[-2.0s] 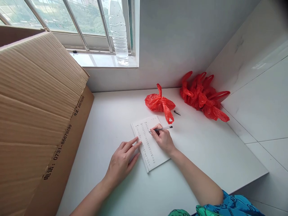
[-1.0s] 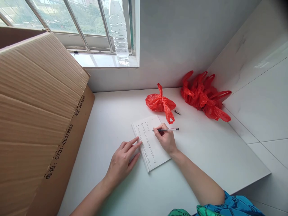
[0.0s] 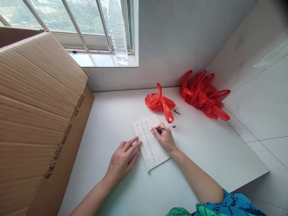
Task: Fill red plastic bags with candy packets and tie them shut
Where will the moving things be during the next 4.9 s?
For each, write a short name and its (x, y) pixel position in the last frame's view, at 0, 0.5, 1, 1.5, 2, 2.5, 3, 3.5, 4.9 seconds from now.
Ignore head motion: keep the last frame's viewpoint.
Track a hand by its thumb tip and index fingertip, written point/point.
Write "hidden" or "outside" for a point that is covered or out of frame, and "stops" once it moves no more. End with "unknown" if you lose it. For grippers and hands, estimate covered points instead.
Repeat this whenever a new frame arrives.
black and clear pen: (163, 128) (163, 128) (169, 129) (197, 122) (190, 117) (185, 122) (192, 122) (186, 125) (197, 128)
black pen cap: (177, 112) (177, 112) (177, 112) (177, 112) (177, 112) (177, 112) (177, 112) (180, 120) (183, 120)
right hand: (153, 129)/(155, 131) (152, 129)/(154, 132) (156, 127)/(158, 130) (195, 121)/(188, 112) (186, 116)/(185, 110) (181, 121)/(183, 121) (188, 122)/(185, 121) (184, 127)/(182, 122) (184, 120)/(182, 120)

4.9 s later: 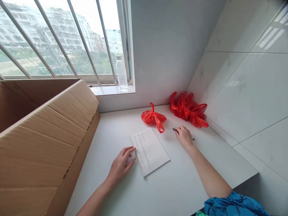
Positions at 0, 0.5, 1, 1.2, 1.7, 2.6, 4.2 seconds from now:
red plastic bag with candy packets: (153, 118) (151, 118) (149, 135) (149, 135) (150, 135) (150, 135) (150, 139)
left hand: (134, 158)/(137, 149) (146, 171)/(148, 155) (132, 151)/(132, 141) (140, 144)/(141, 135) (146, 142)/(147, 138) (146, 142)/(145, 134) (131, 142)/(129, 131)
right hand: (176, 131)/(175, 130) (156, 117)/(153, 114) (157, 136)/(154, 132) (157, 138)/(154, 133) (152, 143)/(152, 141) (160, 136)/(159, 135) (158, 145)/(158, 137)

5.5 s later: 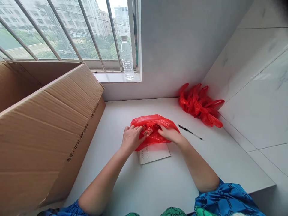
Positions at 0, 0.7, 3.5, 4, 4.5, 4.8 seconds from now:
left hand: (145, 135)/(143, 133) (146, 137)/(145, 134) (143, 131)/(142, 132) (145, 128)/(145, 132) (146, 128)/(147, 133) (143, 128)/(144, 129)
right hand: (159, 128)/(155, 124) (160, 128)/(157, 125) (160, 130)/(158, 128) (151, 128)/(149, 132) (152, 129)/(152, 134) (155, 125)/(151, 126)

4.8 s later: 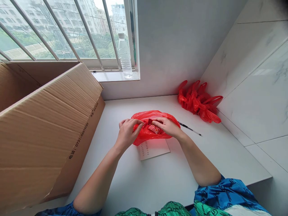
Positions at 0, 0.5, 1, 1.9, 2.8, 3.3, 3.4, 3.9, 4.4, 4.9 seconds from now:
red plastic bag with candy packets: (152, 126) (153, 127) (155, 126) (152, 124) (158, 139) (154, 125) (150, 121) (148, 137) (148, 138) (146, 133)
left hand: (142, 125)/(143, 126) (143, 127)/(144, 129) (136, 136)/(139, 130) (132, 120)/(128, 125) (139, 138)/(139, 117) (122, 103)/(123, 106) (123, 100)/(122, 103) (152, 120)/(148, 128) (151, 121)/(152, 127) (143, 113)/(145, 110)
right hand: (153, 122)/(150, 123) (159, 129)/(156, 127) (173, 122)/(172, 120) (179, 124)/(177, 122) (177, 144)/(166, 115) (202, 129)/(197, 125) (201, 102)/(192, 107) (144, 123)/(144, 103) (152, 111)/(146, 110) (150, 114)/(146, 118)

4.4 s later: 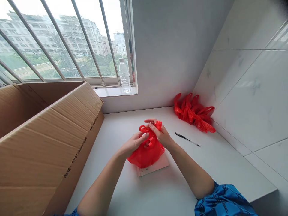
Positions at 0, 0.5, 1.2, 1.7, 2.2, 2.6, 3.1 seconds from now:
left hand: (149, 133)/(151, 139) (142, 126)/(144, 123) (147, 131)/(149, 128) (150, 137)/(149, 126) (149, 139)/(152, 133) (131, 135)/(127, 131) (147, 148)/(145, 135)
right hand: (150, 124)/(145, 123) (149, 127)/(144, 131) (152, 124)/(146, 133) (148, 138)/(149, 133) (152, 142)/(149, 141) (165, 158)/(159, 155) (147, 154)/(145, 134)

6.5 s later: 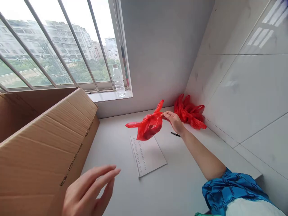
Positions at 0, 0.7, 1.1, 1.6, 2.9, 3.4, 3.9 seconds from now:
knotted red plastic bag: (149, 126) (149, 154) (157, 143) (148, 151) (148, 151) (153, 152) (153, 156)
left hand: (115, 174)/(123, 168) (146, 151)/(148, 151) (119, 141)/(120, 140) (139, 146)/(141, 147) (136, 149)/(140, 143) (144, 152)/(146, 153) (141, 154)/(149, 147)
right hand: (164, 115)/(160, 118) (156, 147)/(155, 143) (167, 136)/(165, 137) (161, 143)/(159, 144) (162, 142)/(161, 142) (157, 145)/(159, 147) (159, 146)/(159, 143)

